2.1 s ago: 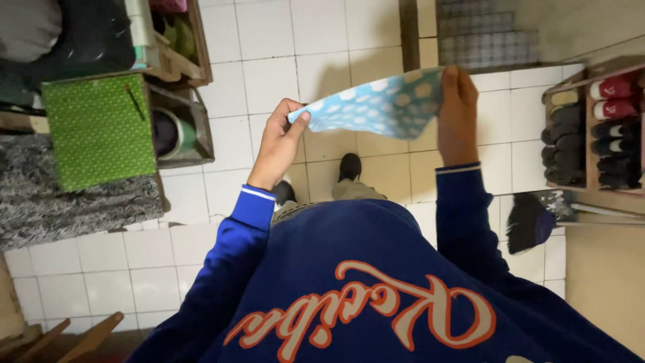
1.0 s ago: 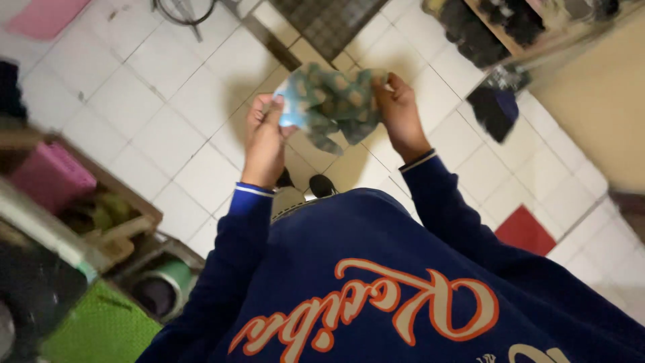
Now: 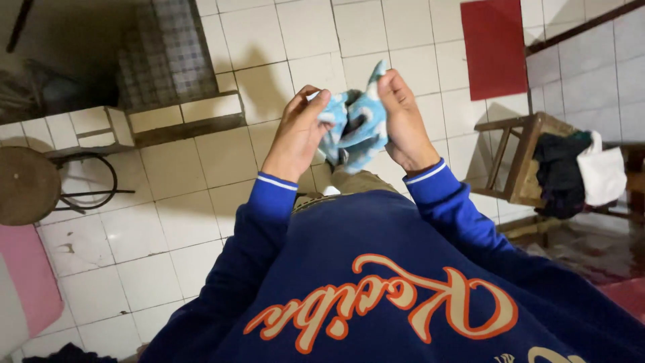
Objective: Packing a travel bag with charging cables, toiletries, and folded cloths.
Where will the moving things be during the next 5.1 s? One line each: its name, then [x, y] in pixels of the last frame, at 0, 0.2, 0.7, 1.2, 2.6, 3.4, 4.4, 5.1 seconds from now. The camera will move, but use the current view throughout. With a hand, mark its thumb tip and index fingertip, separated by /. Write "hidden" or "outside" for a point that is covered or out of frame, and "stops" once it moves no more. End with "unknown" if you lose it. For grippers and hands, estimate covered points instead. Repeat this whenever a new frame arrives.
blue cloth with white polka dots: [356, 123] [376, 118] [344, 140] [331, 120] [304, 11] [344, 65] [447, 189] [511, 229]
left hand: [324, 95]/[322, 94] [309, 92]/[317, 96] [302, 124]/[322, 137] [290, 120]/[304, 128] outside [340, 70]/[352, 70] [461, 184]/[466, 195] [526, 213]/[532, 222]
right hand: [377, 80]/[371, 85] [434, 78]/[403, 82] [383, 88]/[355, 93] [358, 75]/[350, 101] [364, 18]/[358, 21] [329, 79]/[341, 67] [443, 202]/[463, 192] [516, 243]/[509, 251]

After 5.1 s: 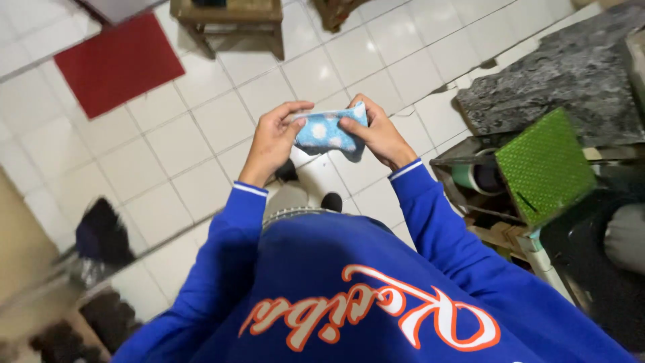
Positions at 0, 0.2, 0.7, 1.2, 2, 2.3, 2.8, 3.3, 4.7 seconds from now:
blue cloth with white polka dots: [328, 131] [329, 97] [320, 73] [320, 57] outside outside outside outside outside
left hand: [306, 124]/[314, 110] [305, 91]/[304, 67] [301, 51]/[318, 56] [309, 56]/[302, 39] outside outside outside outside outside
right hand: [341, 122]/[351, 121] [342, 86]/[354, 89] [363, 20]/[342, 34] [334, 50]/[329, 51] outside outside outside outside outside

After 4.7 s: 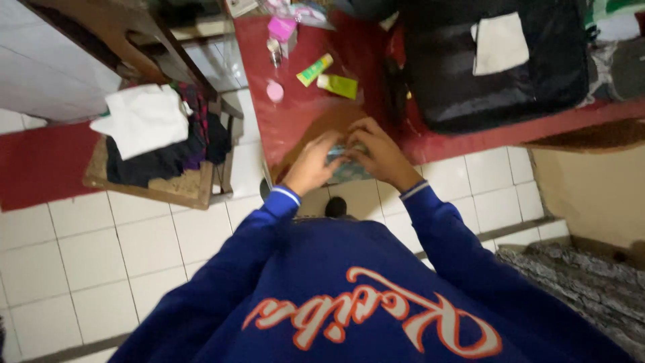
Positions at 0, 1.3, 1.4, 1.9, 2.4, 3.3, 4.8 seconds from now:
blue cloth with white polka dots: [348, 163] [343, 140] [342, 147] [315, 122] [315, 138] [318, 156] [289, 156]
left hand: [344, 162]/[341, 139] [323, 141]/[324, 125] [316, 145]/[315, 131] [271, 119]/[270, 94] [276, 180]/[275, 176] [279, 170]/[262, 162] [271, 166]/[270, 171]
right hand: [349, 154]/[350, 145] [355, 133]/[355, 126] [361, 136]/[359, 128] [368, 100]/[376, 94] [377, 159]/[375, 155] [366, 156]/[374, 149] [293, 158]/[301, 150]

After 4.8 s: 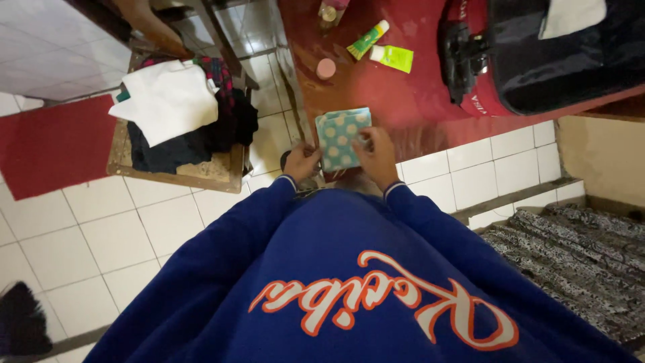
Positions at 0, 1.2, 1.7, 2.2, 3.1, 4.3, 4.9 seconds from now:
blue cloth with white polka dots: [343, 138] [482, 148] [616, 154] [626, 97] [580, 52] [603, 39] outside
left hand: [320, 148]/[316, 152] [428, 137]/[416, 125] [552, 146]/[552, 134] [583, 100]/[568, 84] [545, 72]/[527, 60] [578, 80]/[561, 66] [582, 116]/[563, 95]
right hand: [353, 142]/[361, 132] [475, 158]/[473, 153] [614, 139]/[603, 138] [624, 104]/[609, 96] [579, 60]/[578, 38] [581, 78]/[572, 42] [574, 96]/[576, 53]

